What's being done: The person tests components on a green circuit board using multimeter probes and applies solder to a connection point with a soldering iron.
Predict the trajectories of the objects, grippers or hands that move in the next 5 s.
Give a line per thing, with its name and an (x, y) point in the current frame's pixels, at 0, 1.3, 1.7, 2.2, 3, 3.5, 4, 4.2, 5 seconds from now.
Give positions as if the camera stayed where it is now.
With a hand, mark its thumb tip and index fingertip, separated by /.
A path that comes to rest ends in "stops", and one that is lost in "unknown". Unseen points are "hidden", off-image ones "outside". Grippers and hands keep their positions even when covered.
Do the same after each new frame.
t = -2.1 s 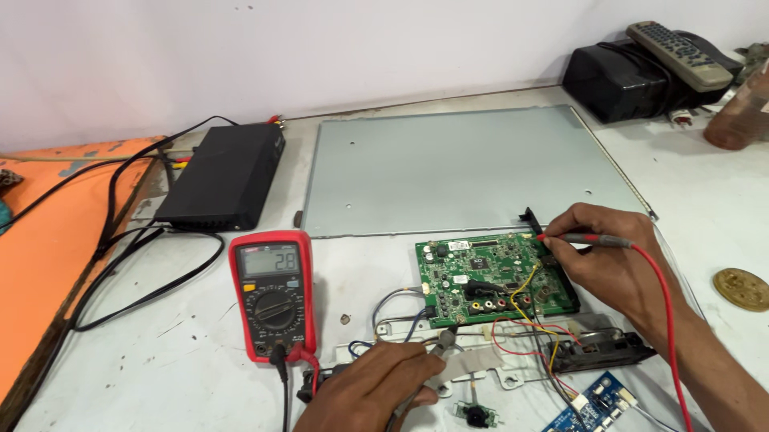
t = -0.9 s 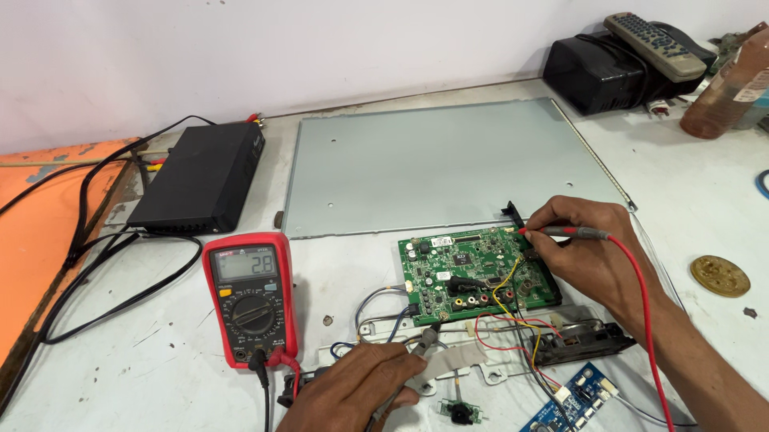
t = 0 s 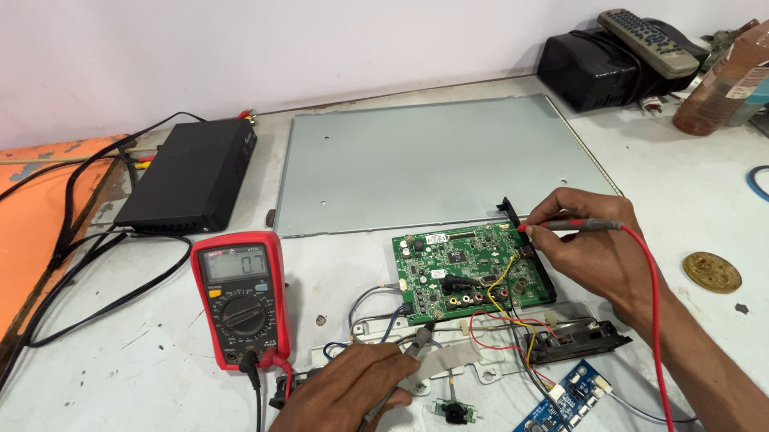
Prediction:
right hand: (530, 229)/(532, 224) (532, 235)/(535, 235) (533, 233)/(540, 235) (535, 237)/(539, 238) (533, 238)/(531, 232) (532, 237)/(529, 231) (529, 235)/(534, 233) (535, 233)/(535, 233) (530, 235)/(527, 229)

